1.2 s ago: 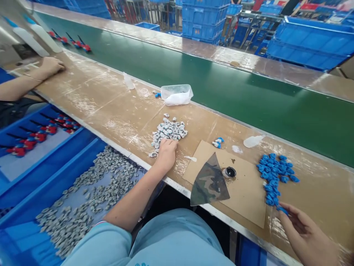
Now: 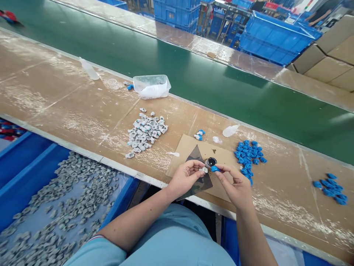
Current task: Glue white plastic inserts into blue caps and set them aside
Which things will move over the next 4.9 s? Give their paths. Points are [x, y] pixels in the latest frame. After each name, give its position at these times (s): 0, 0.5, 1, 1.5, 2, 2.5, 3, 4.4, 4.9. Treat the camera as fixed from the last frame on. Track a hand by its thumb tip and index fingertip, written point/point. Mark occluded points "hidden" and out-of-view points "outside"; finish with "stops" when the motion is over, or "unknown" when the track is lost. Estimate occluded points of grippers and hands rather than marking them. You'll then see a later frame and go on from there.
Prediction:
blue plastic cap: [215, 169] [212, 176] [211, 178] [214, 178] [213, 185] [213, 183] [214, 182] [199, 137] [194, 137]
white plastic insert: [205, 170] [206, 176] [207, 178] [208, 178] [209, 185] [208, 183] [209, 182] [195, 137] [190, 136]
left hand: [208, 173]/[205, 167] [210, 179]/[208, 172] [210, 181]/[208, 173] [213, 180]/[207, 172] [209, 186]/[212, 179] [214, 185]/[210, 177] [214, 181]/[208, 178] [195, 138]/[191, 145] [157, 147]/[146, 133]
right hand: [217, 172]/[214, 166] [215, 180]/[212, 176] [214, 182]/[211, 180] [214, 183]/[215, 179] [215, 189]/[210, 187] [214, 186]/[210, 182] [213, 187]/[211, 176] [253, 186]/[246, 179] unknown

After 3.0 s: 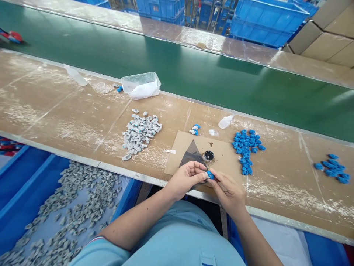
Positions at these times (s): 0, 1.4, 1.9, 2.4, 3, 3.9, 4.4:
blue plastic cap: [211, 175] [194, 132] [188, 132] stops
white plastic insert: [206, 175] [190, 132] [185, 132] stops
blue plastic cap: hidden [246, 172] [246, 171] [245, 170] [226, 169] [212, 156] [215, 160]
left hand: [210, 174]/[205, 172] [191, 133]/[187, 141] [152, 147]/[140, 134] [157, 145]/[142, 130] [157, 146]/[159, 143] [198, 164]/[196, 161] [203, 166]/[200, 162]
right hand: [211, 180]/[208, 169] [252, 175]/[245, 169] unknown

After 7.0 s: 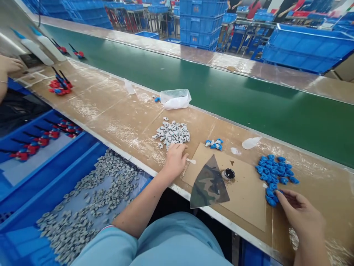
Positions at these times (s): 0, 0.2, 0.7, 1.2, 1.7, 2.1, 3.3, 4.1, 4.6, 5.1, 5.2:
blue plastic cap: hidden [293, 196] [251, 184] [236, 177] [235, 177] [230, 183] [229, 191] [230, 194] [230, 195] [229, 200] [229, 199]
white plastic insert: hidden hidden [187, 153] [213, 175] [216, 178] [222, 183] [222, 190] [224, 192] [224, 194] [224, 198] [224, 198]
left hand: [185, 155]/[188, 150] [183, 152]/[184, 149] [189, 155]/[192, 152] [214, 177]/[216, 174] [216, 180]/[219, 177] [224, 186]/[224, 179] [224, 192]/[227, 186] [228, 194]/[228, 187] [227, 196]/[228, 189] [224, 202]/[230, 195] [227, 201]/[231, 193]

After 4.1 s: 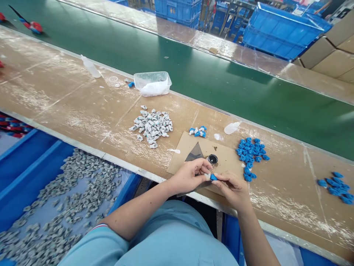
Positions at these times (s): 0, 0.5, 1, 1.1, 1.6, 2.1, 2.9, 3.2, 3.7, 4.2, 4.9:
blue plastic cap: hidden hidden hidden hidden hidden hidden hidden [261, 185] [231, 168] [216, 160] [217, 167]
white plastic insert: hidden hidden hidden hidden hidden hidden hidden [157, 147] [197, 163] [199, 164] [203, 167]
left hand: [212, 178]/[212, 171] [211, 180]/[211, 174] [208, 185]/[213, 178] [211, 184]/[214, 176] [210, 178]/[209, 185] [214, 182]/[210, 191] [168, 141]/[170, 140] [154, 149]/[158, 147] [199, 165]/[198, 161] [202, 165]/[200, 163] [205, 170]/[204, 164]
right hand: [215, 181]/[214, 178] [215, 182]/[212, 180] [215, 186]/[211, 184] [214, 186]/[211, 184] [215, 182]/[213, 175] [218, 186]/[215, 180] unknown

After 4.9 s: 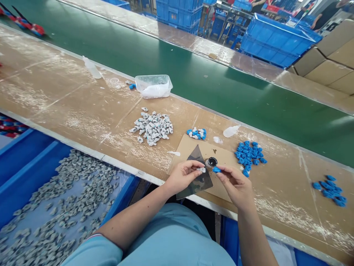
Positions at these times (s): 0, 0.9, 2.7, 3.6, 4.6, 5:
blue plastic cap: [216, 170] [210, 178] hidden hidden hidden hidden
white plastic insert: [202, 170] [205, 178] hidden hidden hidden hidden
blue plastic cap: hidden hidden [248, 184] [217, 163] [209, 176] [210, 176]
white plastic insert: hidden hidden hidden [199, 166] [204, 176] [206, 175]
left hand: [205, 173]/[204, 167] [206, 180]/[208, 175] [164, 138]/[171, 139] [203, 167]/[198, 166] [207, 179]/[207, 172] [206, 176]/[207, 169]
right hand: [218, 173]/[215, 167] [212, 183]/[209, 179] [243, 184]/[242, 180] [220, 165]/[214, 161] [211, 179]/[208, 176] [212, 181]/[210, 175]

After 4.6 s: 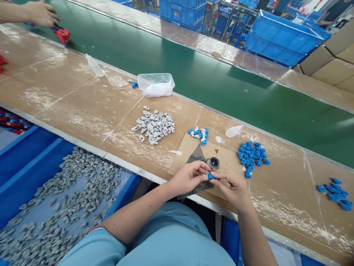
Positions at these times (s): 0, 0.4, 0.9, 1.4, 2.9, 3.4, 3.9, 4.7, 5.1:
blue plastic cap: hidden hidden [247, 176] [250, 178] [229, 174] [228, 168] [219, 164] [212, 170] [211, 175]
white plastic insert: hidden hidden hidden hidden [156, 140] [184, 159] [198, 167] [206, 170] [206, 175]
bunch of blue-and-white assembled caps: [199, 134] [199, 134] [200, 135] [216, 119] [235, 107] stops
left hand: [209, 179]/[209, 172] [208, 176]/[209, 169] [196, 141]/[195, 129] [217, 126]/[216, 119] [154, 146]/[160, 144] [184, 156]/[183, 156] [202, 165]/[199, 162] [210, 174]/[206, 167] [208, 177]/[209, 169]
right hand: [212, 179]/[209, 176] [213, 181]/[212, 175] [243, 175]/[244, 172] [247, 178]/[247, 174] [226, 175]/[228, 170] [227, 171]/[225, 164] [222, 166]/[217, 160] [214, 173]/[212, 168] [213, 177]/[210, 173]

